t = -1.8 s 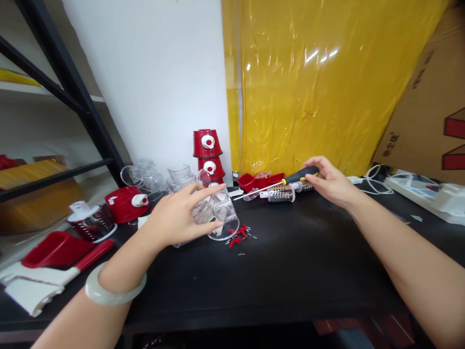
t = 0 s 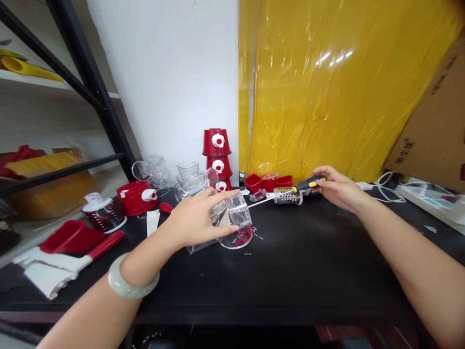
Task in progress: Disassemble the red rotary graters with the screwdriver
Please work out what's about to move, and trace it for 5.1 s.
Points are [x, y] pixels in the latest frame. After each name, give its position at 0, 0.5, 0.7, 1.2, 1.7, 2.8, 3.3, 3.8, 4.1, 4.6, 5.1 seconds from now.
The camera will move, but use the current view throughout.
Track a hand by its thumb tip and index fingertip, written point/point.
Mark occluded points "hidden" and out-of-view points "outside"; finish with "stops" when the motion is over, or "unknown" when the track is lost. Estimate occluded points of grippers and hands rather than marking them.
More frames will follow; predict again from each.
right hand: [315, 180]/[315, 175] [309, 177]/[310, 184] [312, 182]/[313, 176] [311, 176]/[312, 178] [310, 174]/[312, 185] [316, 169]/[312, 183] [321, 168]/[314, 175] [323, 175]/[322, 168] [314, 172]/[317, 182] [326, 164]/[319, 179] [326, 164]/[319, 179]

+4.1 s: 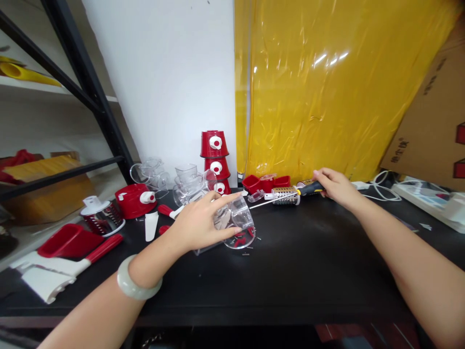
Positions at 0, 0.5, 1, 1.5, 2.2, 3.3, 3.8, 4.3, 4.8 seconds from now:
right hand: [311, 172]/[314, 182] [322, 165]/[316, 179] [322, 164]/[316, 179] [321, 165]/[314, 179] [319, 166]/[312, 178] [315, 171]/[312, 174] [315, 176]/[316, 169] [316, 177]/[319, 170] [320, 169]/[321, 168]

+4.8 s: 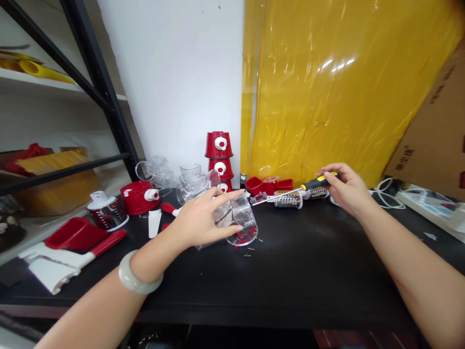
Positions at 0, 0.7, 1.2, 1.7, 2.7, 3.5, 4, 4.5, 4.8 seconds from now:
black and yellow screwdriver: [299, 188] [298, 187] [298, 187] [302, 187] [302, 185] [297, 194] [296, 193] [294, 202] [295, 204]
clear plastic grater housing: [235, 216] [236, 213] [236, 213] [237, 211] [236, 209] [229, 213] [230, 214] [225, 212] [226, 209]
white crank handle with red knob: [203, 245] [203, 243] [203, 243] hidden hidden [199, 246] [198, 247] [190, 240] [184, 240]
left hand: [238, 227]/[240, 192] [237, 224]/[238, 189] [237, 224]/[238, 189] [236, 225]/[240, 189] [237, 221]/[238, 187] [237, 226]/[237, 189] [237, 226]/[237, 189] [230, 225]/[233, 189] [229, 221]/[231, 186]
right hand: [324, 174]/[325, 172] [323, 176]/[326, 170] [322, 177]/[325, 172] [324, 173]/[326, 172] [341, 164]/[332, 168] [327, 169]/[315, 179] [316, 177]/[312, 179] [312, 180]/[311, 184] [312, 182]/[312, 186]

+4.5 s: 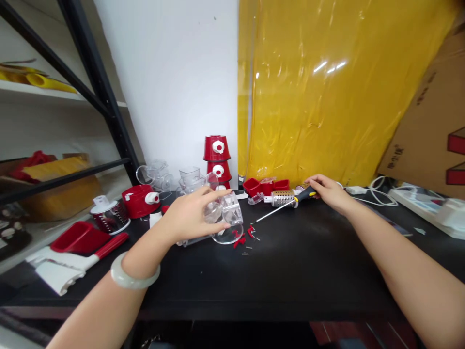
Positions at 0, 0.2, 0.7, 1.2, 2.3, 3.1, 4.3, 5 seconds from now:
black and yellow screwdriver: [290, 203] [291, 204] [295, 206] [298, 208] [300, 208] [300, 209] [309, 206] [312, 185]
clear plastic grater housing: [223, 213] [224, 210] [228, 207] [234, 187] [254, 192] [253, 192] stops
white crank handle with red knob: [190, 240] [190, 240] [197, 241] [212, 239] stops
left hand: [228, 225]/[231, 191] [227, 221]/[229, 189] [226, 218]/[228, 182] [234, 198]/[225, 167] [258, 201]/[248, 187] [269, 245]/[275, 227] [265, 239]/[272, 221] [253, 200]/[232, 175]
right hand: [306, 181]/[305, 184] [307, 183]/[307, 186] [313, 183]/[312, 188] [318, 188]/[316, 192] [317, 189]/[314, 195] [316, 189]/[313, 195] [325, 185]/[322, 190] [338, 171]/[335, 171]

